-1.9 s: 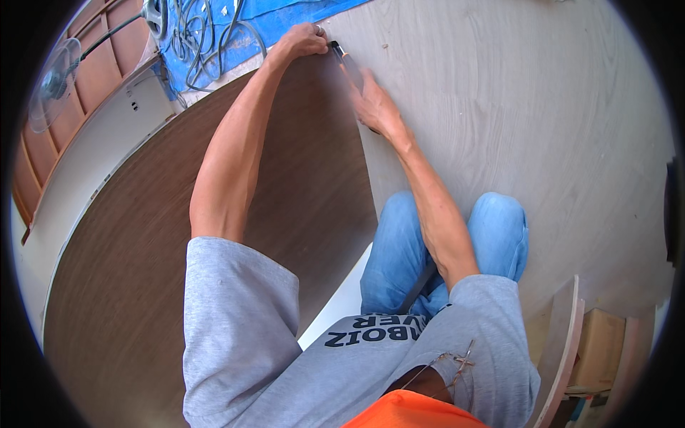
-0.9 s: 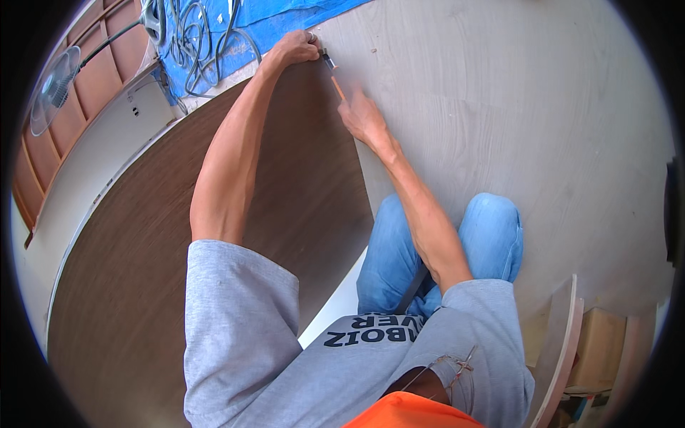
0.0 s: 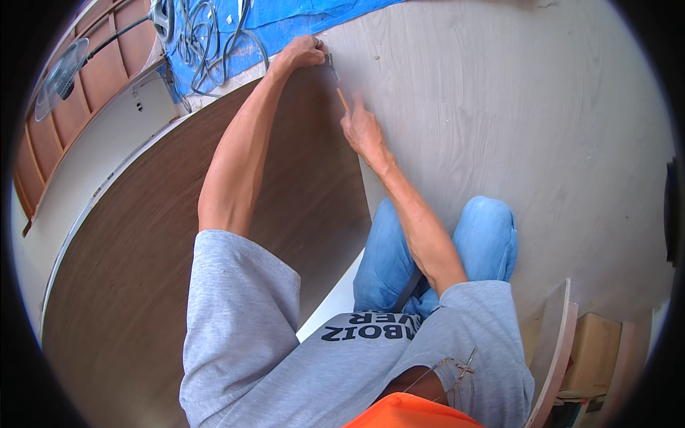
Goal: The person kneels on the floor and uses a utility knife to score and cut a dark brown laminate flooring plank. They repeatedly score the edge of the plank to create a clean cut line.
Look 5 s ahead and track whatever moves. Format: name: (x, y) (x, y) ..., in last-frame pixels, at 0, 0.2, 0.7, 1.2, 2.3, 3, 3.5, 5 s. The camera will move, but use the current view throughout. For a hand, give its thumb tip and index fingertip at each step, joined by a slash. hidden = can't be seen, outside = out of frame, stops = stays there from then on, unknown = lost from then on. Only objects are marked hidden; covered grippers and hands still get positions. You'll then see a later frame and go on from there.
orange and black utility knife: (346, 97) (346, 100) (351, 112) (382, 112) (450, 137) (381, 115) (358, 105) (354, 103)
left hand: (318, 59)/(319, 58) (321, 59)/(319, 57) (320, 57)/(322, 57) (326, 57)/(322, 50) (374, 180)/(372, 165) (385, 176)/(374, 147) (373, 165)/(368, 160) (361, 113)/(367, 114)
right hand: (348, 113)/(356, 97) (348, 117)/(356, 100) (353, 129)/(359, 112) (383, 133)/(391, 115) (443, 162)/(455, 145) (380, 136)/(388, 120) (361, 124)/(366, 109) (362, 121)/(364, 114)

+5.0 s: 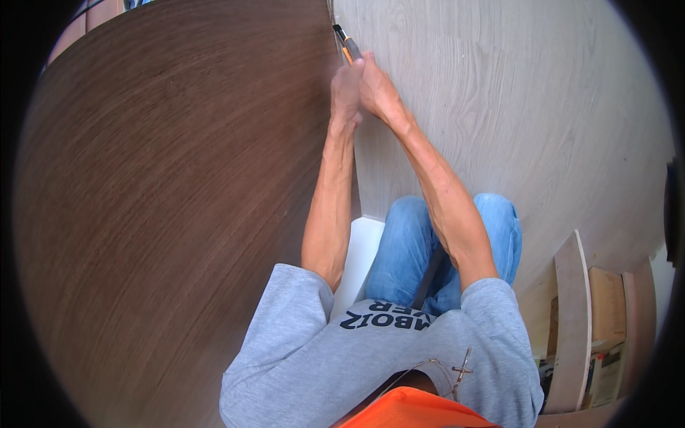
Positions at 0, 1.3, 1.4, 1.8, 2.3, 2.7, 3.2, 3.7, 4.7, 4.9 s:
orange and black utility knife: (350, 50) (370, 77) (390, 83) (386, 73) (351, 50) (350, 51) (347, 51) (347, 49) (347, 55) (348, 55)
left hand: (358, 61)/(361, 66) (374, 91)/(366, 90) (369, 83)/(359, 68) (320, 63)/(329, 43) (310, 20)/(318, 7) (313, 14)/outside outside outside (316, 0)/outside (315, 1)/outside
right hand: (359, 70)/(360, 64) (367, 99)/(374, 88) (386, 100)/(393, 92) (383, 93)/(392, 80) (357, 70)/(364, 57) (357, 71)/(363, 59) (352, 72)/(359, 62) (352, 69)/(359, 56) (352, 73)/(360, 59) (353, 74)/(360, 62)

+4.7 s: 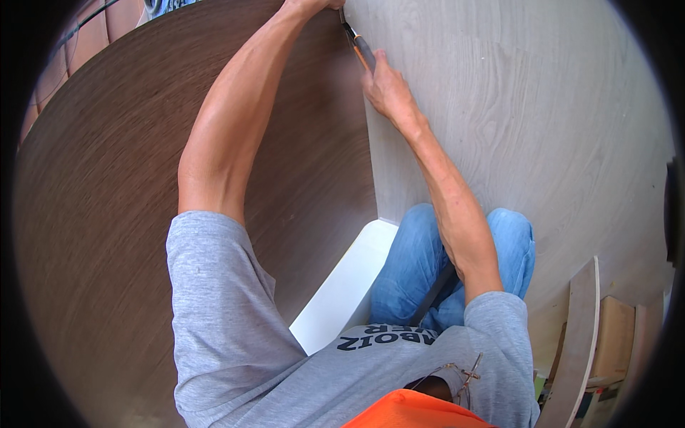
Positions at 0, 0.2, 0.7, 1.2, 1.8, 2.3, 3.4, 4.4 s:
orange and black utility knife: (364, 53) (364, 54) (365, 58) (366, 61) (367, 60) (357, 59) (356, 68) (375, 79)
right hand: (368, 73)/(377, 58) (369, 74)/(378, 61) (369, 79)/(378, 67) (369, 82)/(380, 68) (369, 83)/(376, 71) (359, 81)/(369, 67) (356, 89)/(370, 72) (375, 100)/(382, 82)

